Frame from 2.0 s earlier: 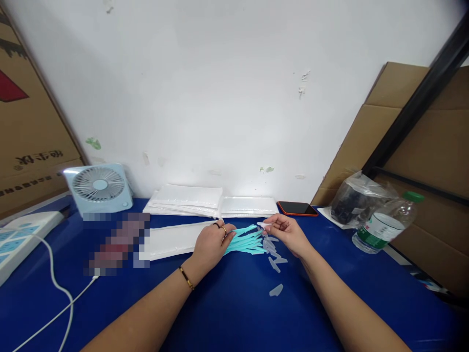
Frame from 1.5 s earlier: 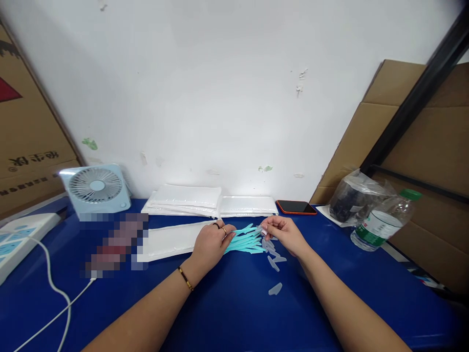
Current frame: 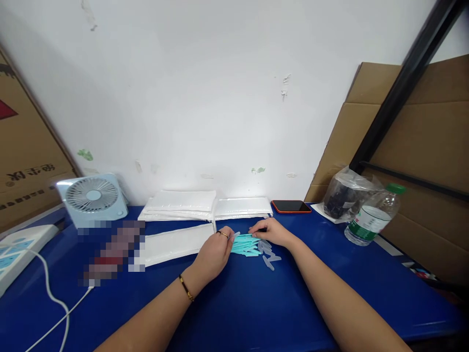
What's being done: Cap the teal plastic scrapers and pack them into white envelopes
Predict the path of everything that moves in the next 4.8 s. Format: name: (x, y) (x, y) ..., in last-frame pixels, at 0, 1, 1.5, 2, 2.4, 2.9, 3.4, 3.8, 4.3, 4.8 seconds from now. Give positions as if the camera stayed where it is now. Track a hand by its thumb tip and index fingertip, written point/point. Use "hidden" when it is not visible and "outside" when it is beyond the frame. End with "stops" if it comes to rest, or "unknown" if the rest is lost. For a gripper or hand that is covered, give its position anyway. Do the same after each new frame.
bunch of teal plastic scrapers: (245, 245) (243, 256) stops
left hand: (234, 237)/(234, 241) (239, 239)/(241, 238) (242, 246)/(241, 247) (243, 244)/(244, 239) (241, 242)/(238, 248) (240, 235)/(240, 239) (245, 250)/(244, 244) (240, 242)/(236, 248) (239, 234)/(237, 239) (243, 249)/(240, 244)
right hand: (253, 235)/(248, 233) (261, 237)/(260, 236) (265, 231)/(264, 231) (265, 233)/(263, 234) (265, 234)/(262, 235) (262, 236)/(258, 237) (258, 230)/(254, 230) (256, 235)/(253, 236) (264, 237)/(261, 238) (267, 231)/(263, 231)

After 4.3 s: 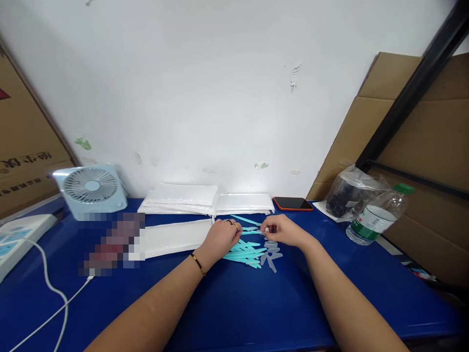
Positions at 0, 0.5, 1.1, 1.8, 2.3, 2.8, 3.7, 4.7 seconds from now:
left hand: (240, 230)/(238, 235) (244, 245)/(241, 240) (240, 236)/(239, 240) (242, 231)/(244, 233) (238, 239)/(239, 240) (240, 230)/(240, 234) (236, 224)/(238, 228) (243, 235)/(245, 233)
right hand: (266, 234)/(263, 235) (269, 228)/(265, 228) (269, 232)/(266, 231) (259, 231)/(258, 229) (278, 240)/(273, 235) (277, 237)/(277, 233) (268, 231)/(266, 227) (260, 239)/(260, 238)

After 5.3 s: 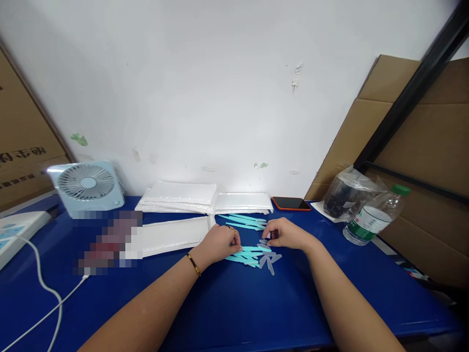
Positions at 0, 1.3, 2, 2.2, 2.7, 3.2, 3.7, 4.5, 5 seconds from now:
left hand: (241, 248)/(237, 248) (238, 232)/(235, 233) (236, 246)/(237, 249) (235, 239)/(234, 244) (233, 225)/(232, 231) (232, 226)/(232, 232) (234, 225)/(233, 231) stops
right hand: (270, 243)/(265, 240) (265, 233)/(259, 234) (268, 242)/(264, 243) (270, 235)/(265, 235) (268, 219)/(264, 217) (269, 242)/(264, 240) (266, 216)/(270, 215) (258, 224)/(258, 222) (257, 223)/(256, 223)

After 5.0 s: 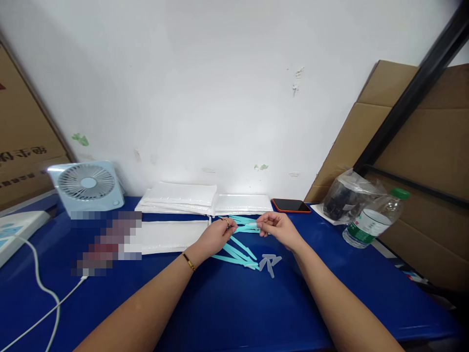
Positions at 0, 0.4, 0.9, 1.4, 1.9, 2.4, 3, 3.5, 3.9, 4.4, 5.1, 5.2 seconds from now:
clear plastic caps: (269, 263) (269, 263) (269, 263) (269, 263) (269, 263) (269, 263) (269, 263) (269, 263) (269, 263) (269, 263) (261, 251) (260, 250)
left hand: (236, 227)/(237, 233) (240, 244)/(243, 240) (240, 240)/(237, 239) (244, 249)/(243, 243) (241, 245)/(237, 246) (242, 242)/(238, 244) (237, 261)/(234, 257) (235, 248)/(234, 251) (234, 241)/(232, 247) (241, 254)/(240, 245) (241, 253)/(240, 252) (241, 253)/(241, 252)
right hand: (258, 225)/(257, 224) (268, 237)/(266, 235) (261, 247)/(262, 246) (265, 252)/(262, 247) (272, 247)/(270, 248) (263, 243)/(261, 246) (277, 263)/(273, 258) (271, 248)/(266, 247) (268, 246)/(262, 248) (271, 261)/(261, 258) (268, 255)/(265, 253) (266, 253)/(263, 252)

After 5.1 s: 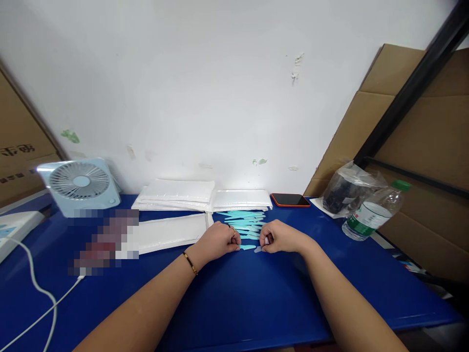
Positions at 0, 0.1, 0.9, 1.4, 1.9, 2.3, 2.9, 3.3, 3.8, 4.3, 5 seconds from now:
bunch of teal plastic scrapers: (244, 224) (244, 224) (244, 224) (242, 224) (238, 223) (250, 241) (271, 232) (263, 221) (251, 232) (269, 238) (303, 233)
white padded envelope: (168, 232) (168, 232) (168, 232) (168, 232) (168, 232) (168, 232) (168, 232) (168, 232) (168, 232) (168, 232) (183, 233)
left hand: (239, 249)/(239, 247) (240, 249)/(239, 247) (240, 247)/(242, 245) (245, 244)/(245, 239) (228, 228)/(224, 227) (249, 252)/(249, 226) (256, 233)/(253, 234) (257, 231)/(257, 236) (257, 234)/(254, 242) (266, 254)/(262, 256) (188, 248)/(201, 222)
right hand: (266, 250)/(264, 248) (265, 248)/(261, 247) (267, 244)/(262, 243) (258, 245)/(252, 230) (246, 238)/(243, 217) (259, 243)/(250, 232) (264, 226)/(263, 196) (254, 199)/(265, 175) (239, 226)/(245, 200) (249, 239)/(250, 236) (286, 205)/(283, 215)

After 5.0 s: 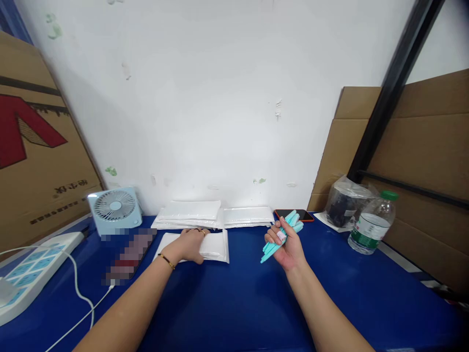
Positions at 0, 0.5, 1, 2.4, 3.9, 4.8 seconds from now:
bunch of teal plastic scrapers: (282, 235) (287, 230) (266, 198) hidden hidden hidden
white padded envelope: (195, 246) (237, 243) (247, 225) (242, 269) (245, 208) (215, 208)
left hand: (200, 261)/(210, 238) (232, 251)/(240, 234) (248, 240)/(245, 212) (232, 312)/(256, 307) unknown
right hand: (280, 217)/(279, 226) (288, 216)/(284, 226) (251, 197)/(248, 205) (260, 299)/(252, 276) (266, 204)/(270, 203) (236, 191)/(236, 197)

